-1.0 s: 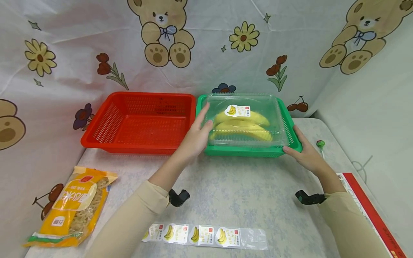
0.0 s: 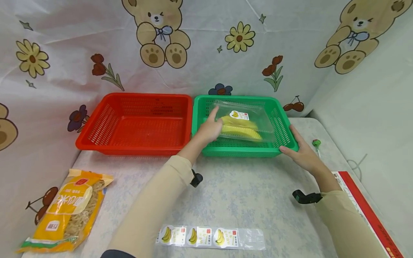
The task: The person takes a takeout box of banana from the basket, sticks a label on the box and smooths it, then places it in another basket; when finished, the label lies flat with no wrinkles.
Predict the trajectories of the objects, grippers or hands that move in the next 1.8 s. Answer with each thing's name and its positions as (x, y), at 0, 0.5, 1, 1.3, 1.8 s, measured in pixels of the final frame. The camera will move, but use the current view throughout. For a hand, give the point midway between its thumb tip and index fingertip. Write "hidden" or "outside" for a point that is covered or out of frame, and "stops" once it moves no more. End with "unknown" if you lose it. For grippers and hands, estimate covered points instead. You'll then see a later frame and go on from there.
left hand: (223, 110) (224, 112) (222, 118) (221, 119) (226, 119)

